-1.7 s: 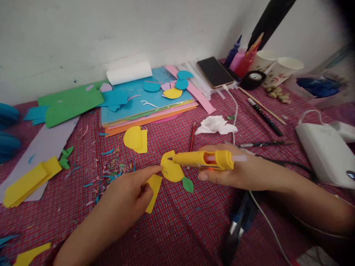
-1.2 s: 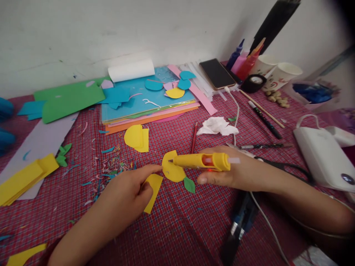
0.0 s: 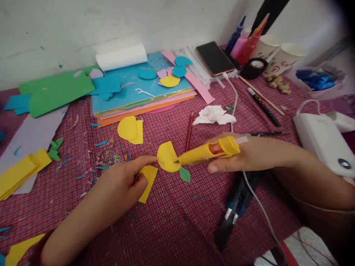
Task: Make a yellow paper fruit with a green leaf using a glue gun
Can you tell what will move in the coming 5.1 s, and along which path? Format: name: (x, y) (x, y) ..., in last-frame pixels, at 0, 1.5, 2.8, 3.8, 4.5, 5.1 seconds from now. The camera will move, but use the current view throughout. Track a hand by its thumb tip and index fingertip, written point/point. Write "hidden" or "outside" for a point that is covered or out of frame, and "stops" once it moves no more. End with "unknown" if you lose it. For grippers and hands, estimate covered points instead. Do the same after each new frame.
yellow hot glue gun: (211, 151) (219, 125) (219, 125) (219, 125) (215, 125) (216, 124)
folded yellow paper half-round: (148, 183) (158, 149) (162, 154) (167, 157) (169, 156) (169, 157)
left hand: (147, 174)/(160, 162) (154, 159)/(146, 141) (156, 159)/(151, 165) (158, 159)/(152, 171) (162, 157)/(155, 169) (161, 159)/(156, 170)
right hand: (204, 168)/(198, 167) (205, 130)/(206, 144) (203, 127)/(204, 142) (205, 127)/(205, 143) (204, 127)/(204, 145) (207, 131)/(200, 145)

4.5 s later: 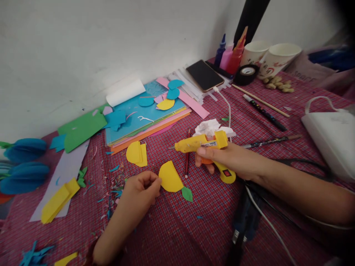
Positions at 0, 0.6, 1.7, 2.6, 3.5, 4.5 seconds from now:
yellow hot glue gun: (205, 146) (204, 147) (192, 158) (295, 77) (271, 94) (301, 66)
left hand: (164, 179)/(159, 190) (164, 180)/(160, 190) (164, 178)/(161, 189) (174, 193)/(175, 185) (182, 198)/(186, 204) unknown
right hand: (193, 150)/(199, 165) (193, 156)/(194, 166) (183, 165)/(171, 161) (322, 56)/(268, 103) (271, 79)/(259, 108) (289, 64)/(280, 83)

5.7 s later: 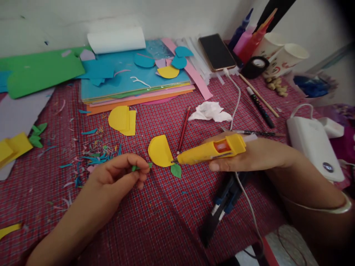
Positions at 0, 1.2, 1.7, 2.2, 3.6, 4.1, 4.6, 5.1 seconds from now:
yellow hot glue gun: (214, 150) (212, 149) (211, 150) (209, 148) (218, 130) (217, 130) (213, 137) (213, 145)
small green paper leaf: (142, 167) (136, 168) (147, 169) (151, 182) (163, 176) (166, 173) (168, 170) (171, 170)
left hand: (140, 175)/(146, 170) (140, 170)/(143, 167) (143, 175)/(150, 178) (147, 178)/(154, 184) (144, 202)/(168, 189) (162, 177)/(169, 174) (167, 173)/(173, 172) (170, 172)/(176, 172)
right hand: (208, 168)/(203, 166) (206, 168)/(207, 167) (207, 170)/(202, 168) (203, 167)/(203, 166) (212, 147)/(201, 147) (209, 143)/(198, 145) (206, 152)/(213, 156) (208, 161)/(227, 163)

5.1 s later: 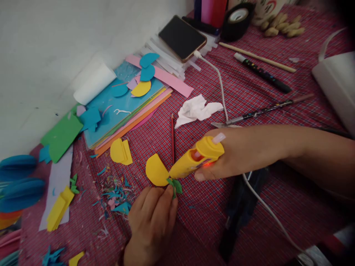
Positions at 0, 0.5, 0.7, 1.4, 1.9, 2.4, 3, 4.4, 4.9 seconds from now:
yellow hot glue gun: (196, 157) (195, 160) (195, 161) (196, 161) (197, 161) (195, 163) (197, 162) (204, 133) (201, 136)
left hand: (171, 191)/(176, 190) (172, 193)/(177, 191) (173, 192)/(177, 190) (174, 192)/(177, 188) (173, 193)/(178, 188) (178, 191)/(179, 191) (160, 189)/(164, 181) (118, 168)/(119, 165) (119, 160)/(121, 154)
right hand: (197, 177)/(212, 179) (196, 178)/(207, 176) (196, 179)/(208, 177) (196, 178)/(208, 176) (197, 179)/(211, 178) (195, 179)/(207, 179) (195, 179)/(203, 178) (186, 155)/(185, 147) (182, 157)/(182, 148)

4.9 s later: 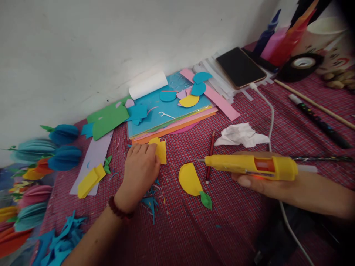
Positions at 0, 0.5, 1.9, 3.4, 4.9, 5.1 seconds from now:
yellow hot glue gun: (255, 165) hidden (238, 172) (230, 175) (234, 189) (234, 184)
folded yellow paper half-round: (154, 143) (156, 144) (183, 209) (175, 201) stops
left hand: (154, 156)/(155, 151) (156, 154)/(156, 148) (171, 211)/(184, 200) (168, 202)/(185, 200) (167, 196)/(185, 193) (165, 196)/(185, 194)

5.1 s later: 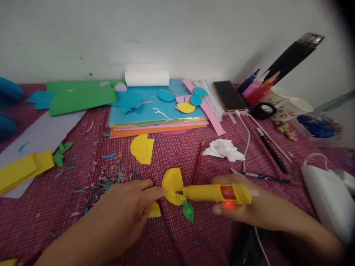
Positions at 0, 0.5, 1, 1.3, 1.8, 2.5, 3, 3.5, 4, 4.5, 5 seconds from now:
yellow hot glue gun: (220, 194) (214, 178) (238, 185) (247, 162) (248, 162) (243, 167) (243, 162) (244, 167) (242, 166) (237, 169) hidden
folded yellow paper half-round: (155, 211) (155, 211) (155, 211) (143, 213) (167, 188) (161, 185) (151, 163) (162, 184) (159, 174) (168, 185) (166, 177)
left hand: (141, 204)/(165, 202) (139, 205)/(166, 201) (140, 204)/(166, 197) (137, 201)/(156, 192) (145, 189)/(159, 189) (155, 180)/(145, 172) (145, 174)/(145, 167) (158, 181)/(148, 162) (157, 181)/(154, 190) (166, 189)/(160, 193) (163, 183)/(155, 172)
right hand: (209, 207)/(218, 206) (206, 190)/(199, 188) (237, 199)/(230, 202) (246, 161)/(232, 178) (237, 164)/(226, 180) (234, 168)/(224, 182) (236, 171)/(225, 182) (233, 171)/(225, 180) (233, 174)/(223, 181) (230, 181)/(222, 186) unknown

